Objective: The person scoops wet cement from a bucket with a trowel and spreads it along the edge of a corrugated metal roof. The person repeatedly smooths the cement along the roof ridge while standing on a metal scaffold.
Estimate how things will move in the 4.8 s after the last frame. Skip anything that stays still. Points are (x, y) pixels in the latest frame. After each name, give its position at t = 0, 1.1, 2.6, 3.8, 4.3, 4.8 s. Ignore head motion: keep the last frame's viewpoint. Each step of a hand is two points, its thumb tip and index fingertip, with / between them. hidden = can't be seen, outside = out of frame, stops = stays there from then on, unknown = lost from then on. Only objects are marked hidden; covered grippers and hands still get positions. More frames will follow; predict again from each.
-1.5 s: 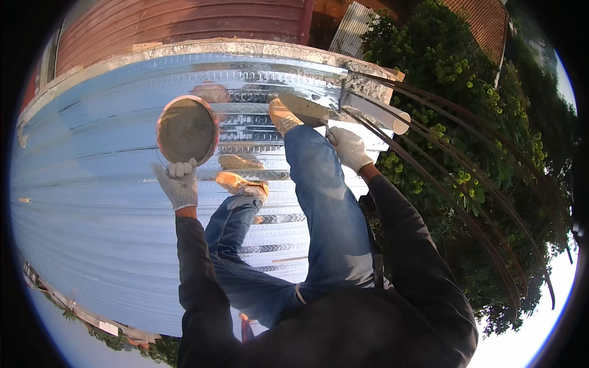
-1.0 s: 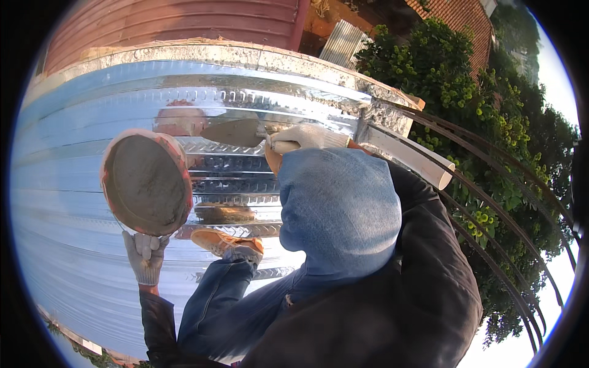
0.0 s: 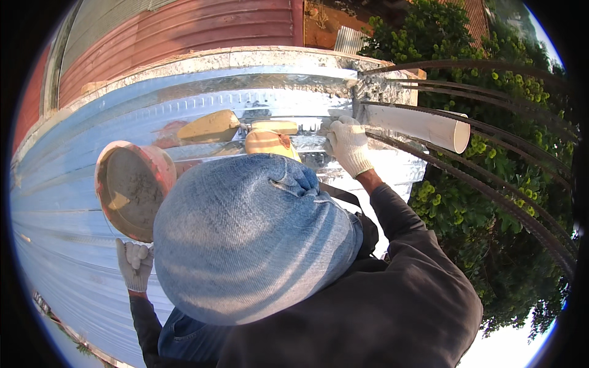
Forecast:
pink bucket of wet cement: (134, 189) (112, 175) (138, 196) (147, 204) (147, 196) (139, 185)
metal trowel with wooden handle: (223, 127) (223, 127) (223, 127) (223, 127) (223, 127) (186, 88)
left hand: (117, 240)/(128, 259) (139, 244)/(133, 235) (123, 238)/(134, 251) (131, 242)/(138, 253) (130, 247)/(143, 264) (132, 238)/(144, 248)
right hand: (329, 135)/(336, 132) (335, 131)/(336, 127) (293, 164)/(295, 145) (245, 76)/(242, 57) (251, 130)/(263, 123) (230, 90)/(241, 78)

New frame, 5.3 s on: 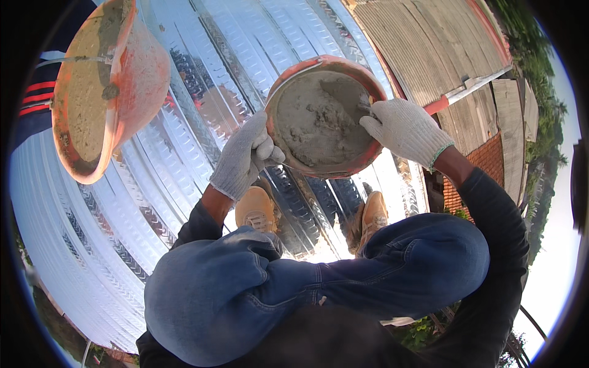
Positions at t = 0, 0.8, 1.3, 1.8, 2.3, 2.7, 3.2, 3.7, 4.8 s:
pink bucket of wet cement: (324, 117) (309, 118) (267, 104) (232, 114) (231, 117) (228, 119) (227, 121) (241, 126) (366, 117)
metal trowel with wooden handle: (353, 99) (378, 128) (428, 132) (439, 141) (411, 150) (420, 131) (405, 156) (422, 162) (415, 120)
left hand: (256, 115)/(262, 133) (240, 117)/(244, 136) (224, 104)/(219, 128) (202, 108)/(194, 119) (201, 112)/(196, 120) (196, 121)/(193, 126) (199, 123)/(195, 125) (215, 122)/(212, 118) (364, 75)/(344, 73)
right hand: (368, 121)/(387, 127) (403, 147)/(402, 164) (436, 157)/(424, 160) (441, 165)/(435, 167) (410, 173)/(414, 174) (424, 156)/(422, 156) (416, 170)/(417, 176) (429, 183)/(433, 185) (426, 157)/(427, 147)

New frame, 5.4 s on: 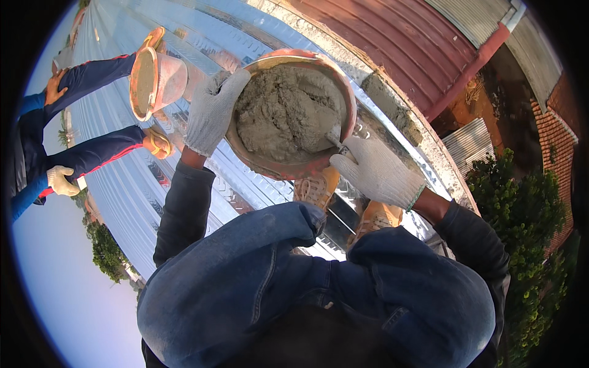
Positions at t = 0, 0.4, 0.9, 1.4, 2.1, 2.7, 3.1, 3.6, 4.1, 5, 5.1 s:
pink bucket of wet cement: (290, 114) (278, 108) (262, 111) (245, 113) (244, 114) (253, 110) (249, 108) (252, 108) (281, 113) (295, 117) (293, 117)
metal trowel with wooden handle: (320, 132) (379, 110) (433, 128) (417, 129) (437, 165) (407, 114) (394, 89) (439, 166) (355, 89) (303, 153) (301, 155)
left hand: (242, 76)/(242, 83) (221, 69)/(227, 73) (204, 77)/(212, 81) (197, 79)/(206, 83) (196, 80)/(205, 83) (201, 78)/(208, 82) (200, 78)/(207, 81) (200, 78)/(207, 80) (220, 82)/(222, 86) (237, 85)/(240, 88) (231, 83)/(235, 88)
right hand: (337, 159)/(349, 163) (406, 168)/(415, 160) (439, 186)/(447, 173) (441, 144)/(448, 146) (453, 186)/(463, 190) (437, 130)/(445, 131) (420, 107)/(427, 106) (461, 184)/(469, 186) (410, 127)/(404, 105) (319, 192)/(336, 193) (328, 192)/(344, 191)

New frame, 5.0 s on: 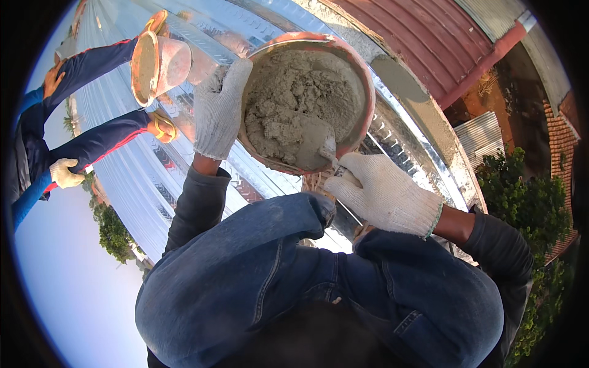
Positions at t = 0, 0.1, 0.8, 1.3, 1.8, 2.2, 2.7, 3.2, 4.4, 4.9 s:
pink bucket of wet cement: (306, 103) (303, 102) (276, 93) (276, 95) (273, 95) (274, 95) (298, 103) (306, 106) (273, 98) (269, 96)
metal trowel with wooden handle: (314, 143) (312, 145) (397, 24) (362, 32) (390, 68) (428, 104) (346, 84) (321, 137) (474, 175) (452, 153)
left hand: (242, 68)/(246, 71) (235, 67)/(240, 72) (210, 62)/(219, 67) (210, 64)/(220, 71) (208, 68)/(217, 72) (208, 66)/(216, 70) (229, 72)/(236, 77) (236, 78)/(241, 83) (201, 68)/(210, 69) (200, 68)/(209, 66)
right hand: (329, 186)/(346, 186) (339, 188)/(356, 185) (400, 91)/(411, 77) (387, 45)/(394, 49) (415, 86)/(425, 91) (455, 130)/(463, 132) (388, 127)/(395, 112) (346, 169)/(354, 170) (481, 220)/(490, 214) (477, 173)/(483, 177)

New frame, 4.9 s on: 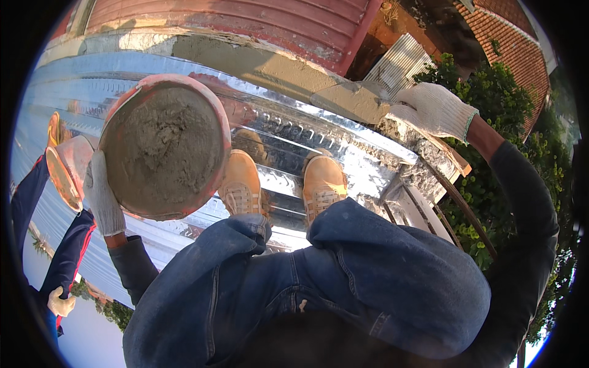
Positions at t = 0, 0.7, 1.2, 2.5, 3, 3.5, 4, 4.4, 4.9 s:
metal trowel with wooden handle: (359, 102) (402, 128) (400, 117) (322, 56) (397, 119) (416, 126) (411, 94) (407, 105) (405, 105)
right hand: (396, 109)/(407, 108) (429, 138)/(439, 135) (429, 120)/(442, 114) (360, 66)/(374, 59) (423, 121)/(434, 117) (446, 128)/(454, 125) (442, 102)/(451, 97) (437, 109)/(445, 104) (438, 109)/(448, 104)

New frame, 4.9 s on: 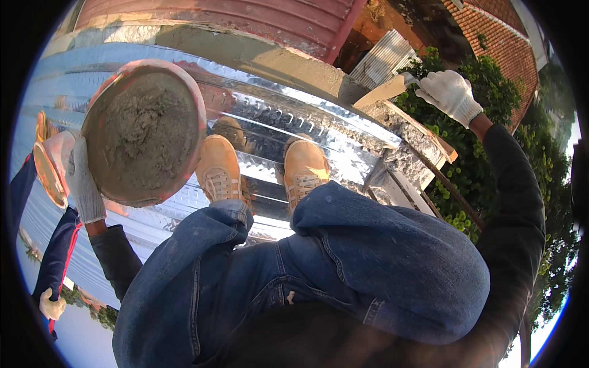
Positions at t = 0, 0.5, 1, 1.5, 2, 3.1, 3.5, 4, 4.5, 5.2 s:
pink bucket of wet cement: (144, 133) (143, 132) (145, 134) (151, 133) (157, 134) (159, 130) (145, 140) (147, 137) stops
metal trowel with wooden handle: (387, 90) (403, 102) (367, 85) (257, 37) (167, 61) (175, 155) (162, 83) (159, 18) (151, 36) (216, 44)
left hand: (86, 155)/(79, 143) (82, 154)/(80, 141) (80, 152)/(84, 142) (83, 152)/(88, 142) (91, 144)/(100, 143) (91, 139)/(104, 142) (81, 142)/(92, 142) (83, 146)/(94, 144) (83, 153)/(93, 148) (86, 148)/(96, 144)
right hand: (421, 94)/(431, 89) (431, 108)/(441, 100) (395, 82)/(404, 72) (293, 32)/(304, 24) (238, 73)/(239, 46) (208, 178)/(237, 174) (205, 123)/(228, 115) (178, 55)/(191, 42) (169, 25)/(192, 20) (249, 40)/(266, 40)

